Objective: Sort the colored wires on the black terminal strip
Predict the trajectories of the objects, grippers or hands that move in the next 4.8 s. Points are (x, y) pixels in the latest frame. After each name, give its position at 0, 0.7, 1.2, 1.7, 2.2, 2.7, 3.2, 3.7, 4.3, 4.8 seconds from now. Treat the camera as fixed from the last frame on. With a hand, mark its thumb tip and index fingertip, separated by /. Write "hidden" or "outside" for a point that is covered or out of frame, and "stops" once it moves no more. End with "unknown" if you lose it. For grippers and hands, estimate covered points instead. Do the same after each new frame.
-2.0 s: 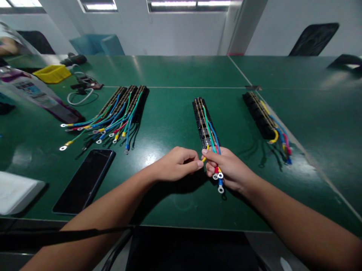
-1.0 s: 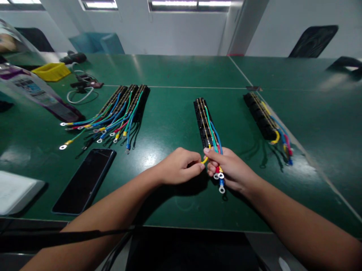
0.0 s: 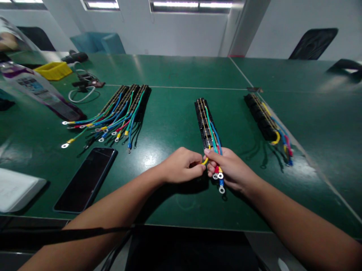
black terminal strip with colored wires: (208, 134) (207, 134) (207, 134) (206, 134) (207, 133) (211, 134) (213, 135) (215, 134) stops
left hand: (204, 167)/(195, 173) (203, 167)/(194, 173) (202, 165)/(195, 172) (203, 161)/(194, 168) (198, 155)/(197, 158) (195, 151)/(195, 151) (200, 161)/(205, 164) (211, 169)/(202, 165) (206, 164)/(200, 166) (205, 161)/(197, 168)

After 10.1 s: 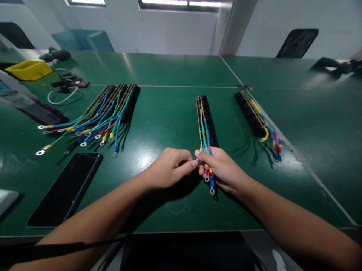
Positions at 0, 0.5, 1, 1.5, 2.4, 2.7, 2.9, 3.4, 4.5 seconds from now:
left hand: (198, 164)/(191, 172) (198, 163)/(190, 172) (200, 165)/(195, 174) (198, 166)/(191, 173) (199, 167)/(191, 174) (196, 168)/(188, 173) (198, 167)/(192, 174) (198, 167)/(192, 174) (203, 175)/(193, 174)

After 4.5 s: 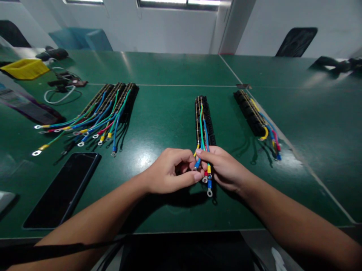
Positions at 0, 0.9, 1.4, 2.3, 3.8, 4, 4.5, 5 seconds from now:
left hand: (202, 174)/(192, 174) (199, 164)/(195, 164) (199, 169)/(194, 167) (198, 162)/(194, 166) stops
right hand: (194, 151)/(195, 163) (191, 153)/(199, 164) (190, 154)/(198, 165) (186, 157)/(190, 164) (185, 159)/(191, 164) stops

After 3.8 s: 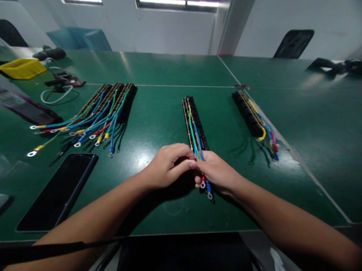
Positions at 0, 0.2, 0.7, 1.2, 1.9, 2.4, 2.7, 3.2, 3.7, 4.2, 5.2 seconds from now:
left hand: (196, 162)/(192, 166) (196, 161)/(193, 165) (197, 160)/(193, 165) (197, 160)/(193, 166) (197, 159)/(193, 165) (196, 160)/(193, 166) (196, 159)/(193, 164) (196, 160)/(193, 165) (197, 161)/(193, 164) (194, 164)/(186, 170) (195, 172)/(190, 173)
right hand: (183, 160)/(188, 164) (184, 160)/(189, 165) (183, 161)/(188, 164) (182, 162)/(189, 166) (183, 159)/(190, 166) (184, 160)/(191, 168) (185, 157)/(192, 166) (185, 160)/(191, 166) (183, 158)/(189, 164) (188, 155)/(192, 163) (190, 152)/(191, 159)

